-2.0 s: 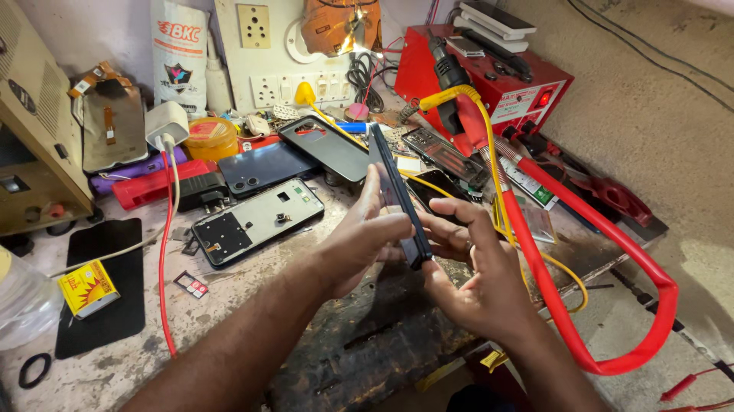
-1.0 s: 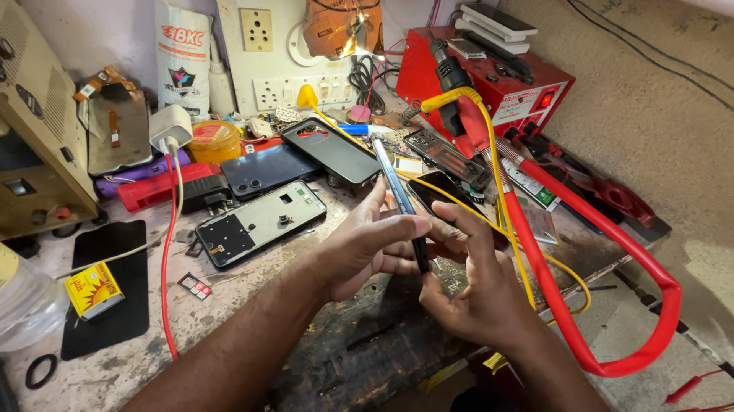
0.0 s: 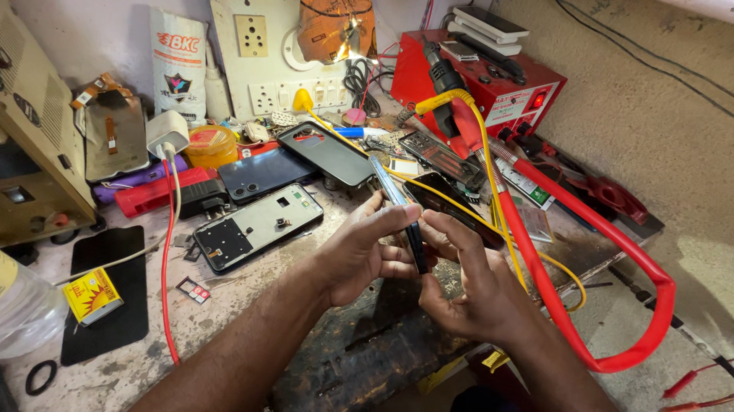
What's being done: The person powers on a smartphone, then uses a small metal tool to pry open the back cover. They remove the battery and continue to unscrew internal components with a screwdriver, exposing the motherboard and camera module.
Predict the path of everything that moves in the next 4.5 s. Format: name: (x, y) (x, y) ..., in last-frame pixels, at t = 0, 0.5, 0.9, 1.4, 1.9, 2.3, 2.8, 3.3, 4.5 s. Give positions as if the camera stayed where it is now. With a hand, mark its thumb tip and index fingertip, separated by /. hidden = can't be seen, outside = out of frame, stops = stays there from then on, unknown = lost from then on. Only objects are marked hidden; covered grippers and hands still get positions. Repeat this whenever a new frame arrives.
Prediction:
itel smartphone with red battery: (399, 208) (399, 206) (396, 197) (411, 203) (444, 194) (415, 227) (421, 222) (422, 223) (420, 214)
dark phone back cover: (404, 208) (403, 206) (401, 197) (422, 206) hidden hidden hidden hidden hidden
left hand: (411, 209)/(414, 198) (415, 216)/(393, 186) (417, 214)/(380, 182) (423, 202)/(362, 184) (431, 270)/(405, 141) (436, 245)/(436, 146) (449, 235)/(447, 148) (448, 222)/(447, 156) (445, 219)/(429, 131)
right hand: (427, 281)/(436, 214) (426, 276)/(440, 204) (426, 266)/(446, 209) (410, 277)/(432, 176) (464, 209)/(463, 133) (440, 218)/(447, 145) (458, 213)/(459, 178) (465, 207)/(461, 182) (470, 204)/(452, 158)

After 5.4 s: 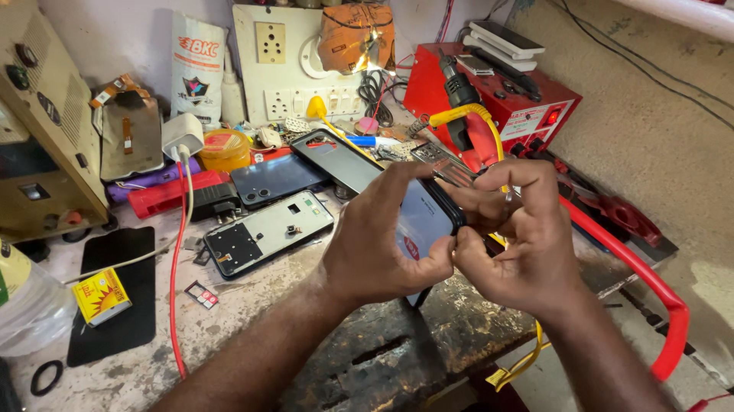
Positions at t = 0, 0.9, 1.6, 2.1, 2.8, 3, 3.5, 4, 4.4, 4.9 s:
itel smartphone with red battery: (422, 235) (436, 238) (436, 239) (433, 236) (435, 236) (435, 236) (433, 238) (426, 249) (432, 255) (440, 252)
thin metal pry tool: hidden hidden hidden (486, 261) (504, 264) (474, 286) (532, 281) (515, 300) (521, 310) (517, 305)
left hand: (451, 245)/(432, 164) (452, 252)/(439, 154) (470, 250)/(445, 183) (466, 250)/(444, 169) (466, 256)/(432, 159) (462, 257)/(431, 169) (471, 257)/(433, 168) (449, 197)/(428, 203) (458, 193)/(435, 202) (460, 192)/(430, 206)
right hand: (463, 232)/(489, 180) (481, 228)/(473, 174) (447, 275)/(457, 273) (492, 268)/(493, 261) (472, 280)/(475, 262) (457, 290)/(461, 282) (492, 256)/(511, 252) (479, 265)/(504, 269) (488, 270)/(513, 283) (485, 261)/(505, 272)

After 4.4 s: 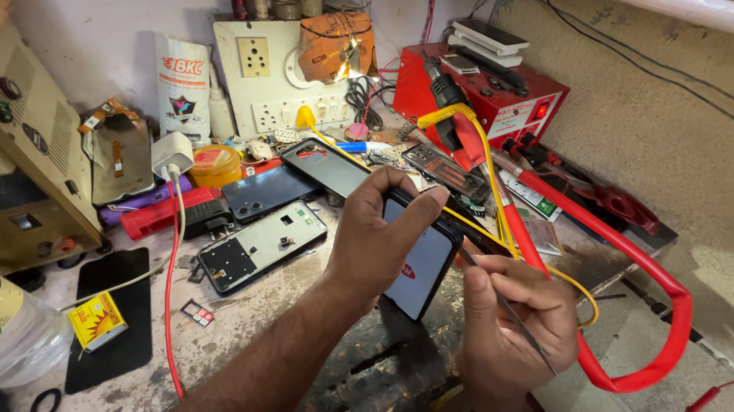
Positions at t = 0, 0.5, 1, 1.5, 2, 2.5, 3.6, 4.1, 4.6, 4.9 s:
itel smartphone with red battery: (416, 259) (424, 255) (429, 255) (427, 256) (430, 256) (429, 254) (438, 250) stops
thin metal pry tool: (508, 309) (504, 304) (501, 312) (538, 263) (534, 293) (510, 299) (498, 299) (494, 296) (528, 279) (510, 290)
left hand: (438, 195)/(417, 205) (440, 194)/(412, 209) (442, 194)/(415, 211) (446, 190)/(416, 204) (446, 190)/(419, 205) (448, 188)/(420, 204) (463, 185)/(420, 207) stops
right hand: (473, 271)/(499, 282) (470, 261)/(490, 271) (469, 256)/(485, 270) (541, 279)/(585, 236) (509, 285)/(518, 267) (479, 262)/(494, 261) (473, 253)/(488, 274) (471, 247)/(489, 269) (492, 248)/(516, 262) (478, 247)/(500, 266)

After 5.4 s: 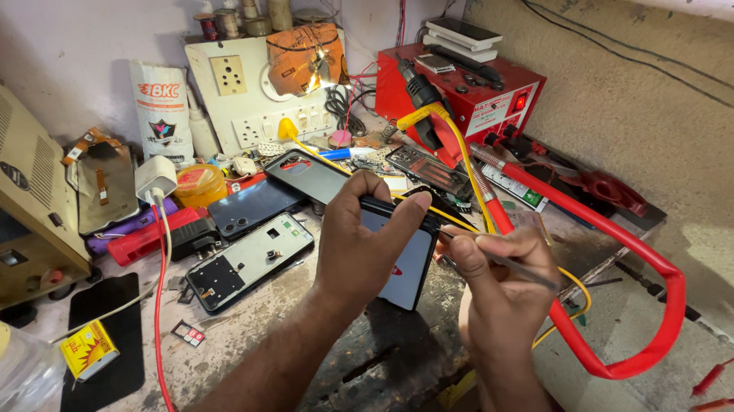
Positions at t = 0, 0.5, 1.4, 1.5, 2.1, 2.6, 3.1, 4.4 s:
itel smartphone with red battery: (403, 259) (404, 260) (381, 245) (383, 241) (404, 257) (377, 255) (374, 244) (356, 223)
thin metal pry tool: (501, 261) (477, 281) (496, 260) (535, 251) (485, 219) (471, 237) (493, 283) (437, 286)
left hand: (422, 197)/(388, 210) (425, 202)/(389, 201) (418, 248)/(370, 162) (422, 251)/(374, 161) (425, 300)/(415, 210) (416, 313)/(419, 273) (435, 308)/(463, 295) (383, 259)/(357, 198)
right hand: (464, 241)/(488, 242) (437, 244)/(456, 256) (454, 241)/(468, 241) (481, 224)/(492, 221) (443, 224)/(424, 212) (434, 248)/(420, 251) (458, 278)/(434, 267) (409, 274)/(398, 238)

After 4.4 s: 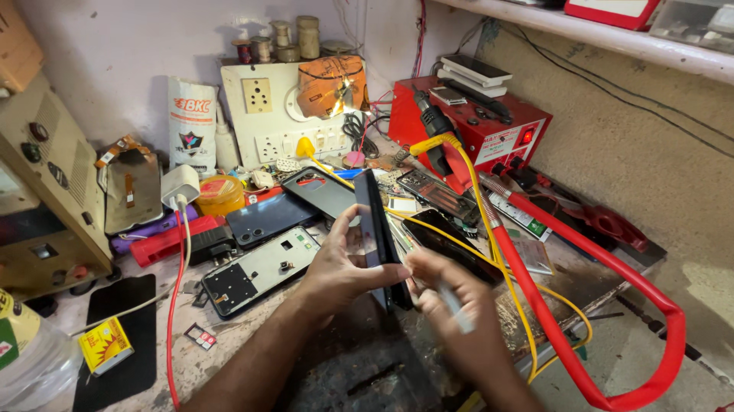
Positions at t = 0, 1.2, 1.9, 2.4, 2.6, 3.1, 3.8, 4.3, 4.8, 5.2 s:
itel smartphone with red battery: (375, 238) (384, 238) (389, 237) (389, 234) (389, 232) (409, 248) (411, 248) (367, 238) (369, 244) (359, 253)
thin metal pry tool: (451, 303) (439, 239) (437, 233) (471, 231) (493, 224) (482, 232) (480, 229) (454, 227) (429, 247) (429, 247)
left hand: (400, 274)/(376, 215) (426, 260)/(370, 212) (421, 257)/(365, 215) (425, 267)/(366, 209) (413, 270)/(359, 203) (408, 287)/(384, 212) (408, 291)/(388, 207) (396, 254)/(381, 233) (389, 253)/(386, 245) (374, 260)/(397, 245)
right hand: (424, 290)/(414, 254) (416, 211)/(425, 214) (422, 206)/(428, 216) (439, 210)/(448, 211) (459, 210)/(467, 200) (444, 219)/(447, 209) (442, 214)/(448, 207) (446, 253)/(458, 226) (397, 290)/(399, 260) (400, 295)/(397, 268)

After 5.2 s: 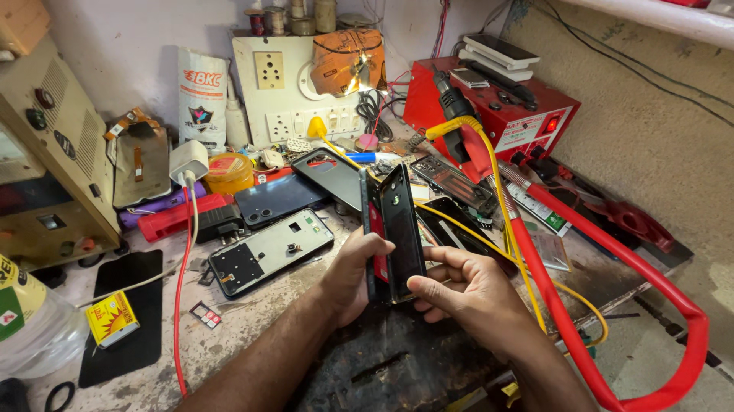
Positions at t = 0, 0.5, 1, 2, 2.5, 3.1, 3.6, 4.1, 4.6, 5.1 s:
itel smartphone with red battery: (374, 238) (372, 240) (367, 238) (339, 216) (352, 214) (379, 281) (386, 289) (382, 284) (386, 286) (382, 294)
dark phone back cover: (401, 233) (415, 230) (427, 225) (476, 199) (466, 209) stops
small green screwdriver: hidden hidden hidden hidden hidden (400, 197) (404, 176) (442, 214) (434, 238) (425, 245)
left hand: (390, 246)/(414, 232) (372, 243)/(399, 233) (356, 241)/(388, 227) (331, 222)/(336, 221) (343, 209)/(356, 204) (368, 259)/(381, 259) (377, 274)/(380, 247) (375, 264)/(381, 233) (375, 265)/(382, 233) (374, 256)/(385, 239)
right hand: (414, 283)/(412, 255) (434, 274)/(429, 253) (461, 261)/(450, 249) (515, 220)/(508, 201) (500, 219)/(499, 214) (407, 208)/(400, 197) (399, 189)/(405, 172) (424, 220)/(418, 204) (396, 243)/(410, 208) (396, 250)/(400, 213)

